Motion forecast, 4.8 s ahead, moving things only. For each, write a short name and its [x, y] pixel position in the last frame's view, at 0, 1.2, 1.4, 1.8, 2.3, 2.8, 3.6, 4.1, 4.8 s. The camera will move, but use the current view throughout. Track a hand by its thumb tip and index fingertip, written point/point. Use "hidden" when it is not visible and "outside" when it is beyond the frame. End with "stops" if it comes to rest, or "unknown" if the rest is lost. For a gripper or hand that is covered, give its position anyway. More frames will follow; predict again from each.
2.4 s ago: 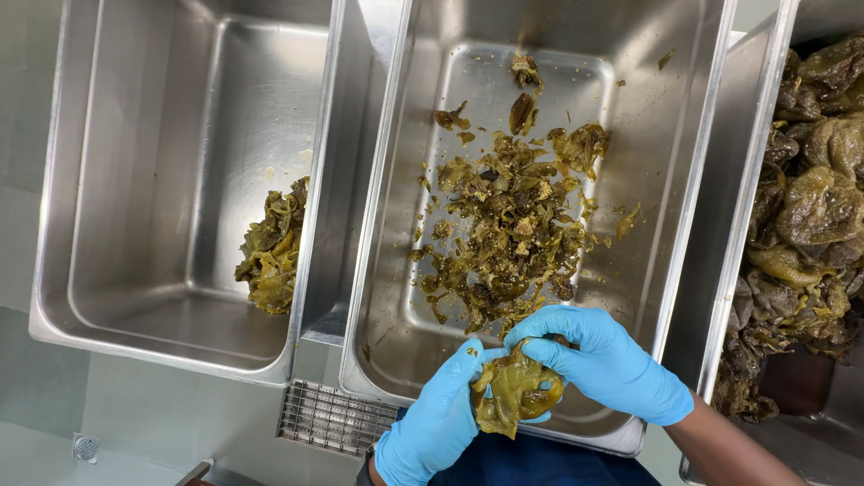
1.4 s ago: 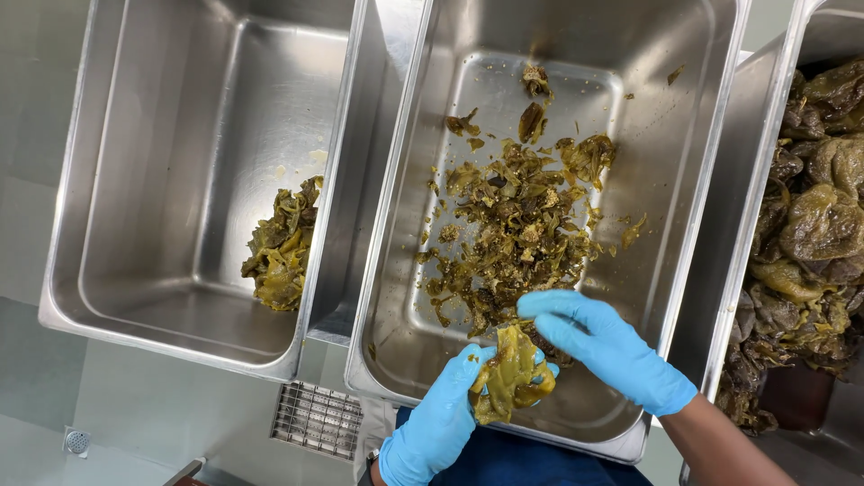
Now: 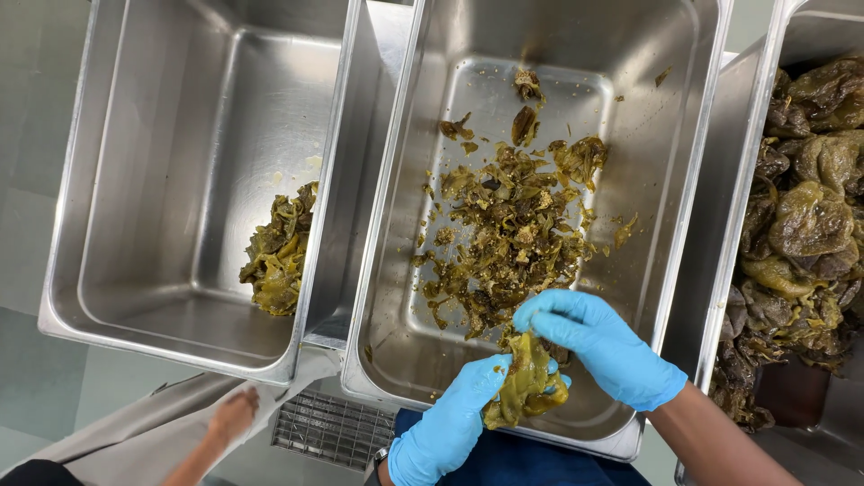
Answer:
yellow-green peeled pepper: [524, 381] [526, 383] [523, 383] [487, 343] [470, 334] [474, 346] [489, 333] [501, 316] [523, 285]
left hand: [492, 370]/[513, 360] [494, 374]/[517, 361] [493, 358]/[540, 359] [398, 329]/[488, 310] [416, 339]/[465, 310] [400, 338]/[451, 310] [413, 344]/[464, 309] [604, 420]/[522, 275] [471, 402]/[430, 385]
right hand: [536, 321]/[522, 322] [539, 342]/[524, 319] [552, 311]/[543, 292] [565, 301]/[563, 277] [542, 334]/[550, 302] [533, 137]/[536, 142] [503, 204]/[510, 199] [633, 268]/[543, 275] [636, 268]/[455, 262]

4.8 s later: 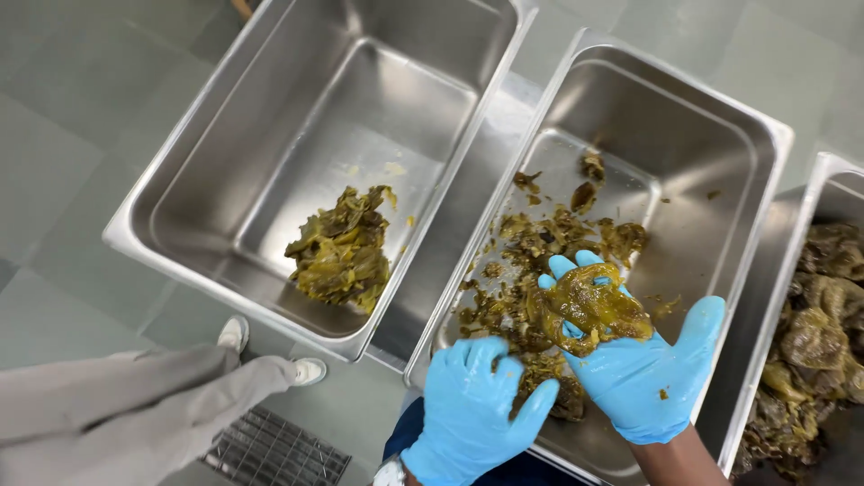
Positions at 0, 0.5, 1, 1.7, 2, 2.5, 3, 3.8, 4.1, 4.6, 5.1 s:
yellow-green peeled pepper: [595, 308] [632, 271] [303, 268] stops
dark brown-skinned roasted pepper: [566, 396] [566, 396] [566, 396] [566, 396] [566, 396] [566, 396] [592, 377] [591, 376] [625, 365] [624, 375] [589, 319]
left hand: [553, 392]/[519, 369] [541, 394]/[510, 337] [539, 408]/[503, 375] [542, 390]/[509, 329] [499, 390]/[475, 328] [537, 359]/[516, 314] [570, 371]/[582, 370] [575, 381]/[571, 370] [623, 383]/[595, 368] [611, 410]/[614, 365] [514, 348]/[544, 324]
right hand: [726, 298]/[589, 261] [759, 298]/[600, 250] [288, 350]/[274, 256] [543, 377]/[555, 331] [582, 409]/[594, 367] outside/[863, 467] [831, 443]/[831, 449] [830, 457]/[832, 454] [766, 458]/[755, 433] [638, 383]/[631, 366] [595, 341]/[590, 313]

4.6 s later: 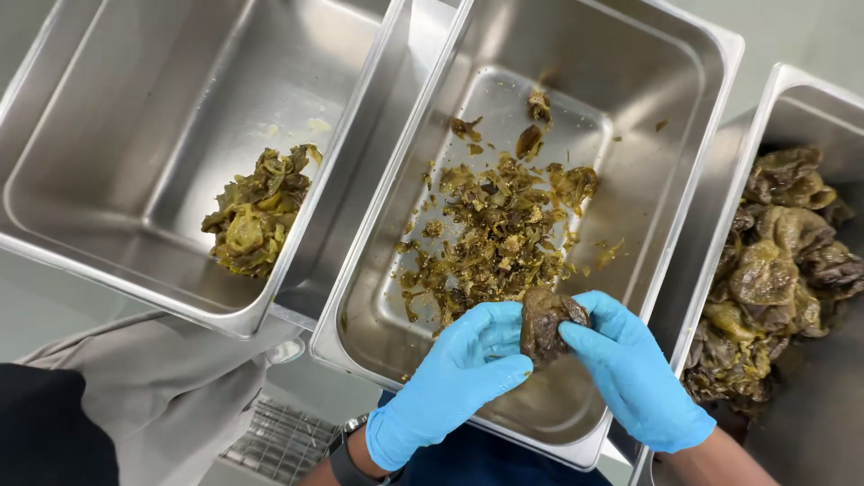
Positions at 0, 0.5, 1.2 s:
dark brown-skinned roasted pepper: [548, 324] [504, 270] [431, 307]
left hand: [528, 366]/[534, 316] [429, 310]/[466, 278] [420, 314]/[447, 272]
right hand: [569, 328]/[563, 311] [517, 292]/[512, 262] [479, 313]/[466, 276]

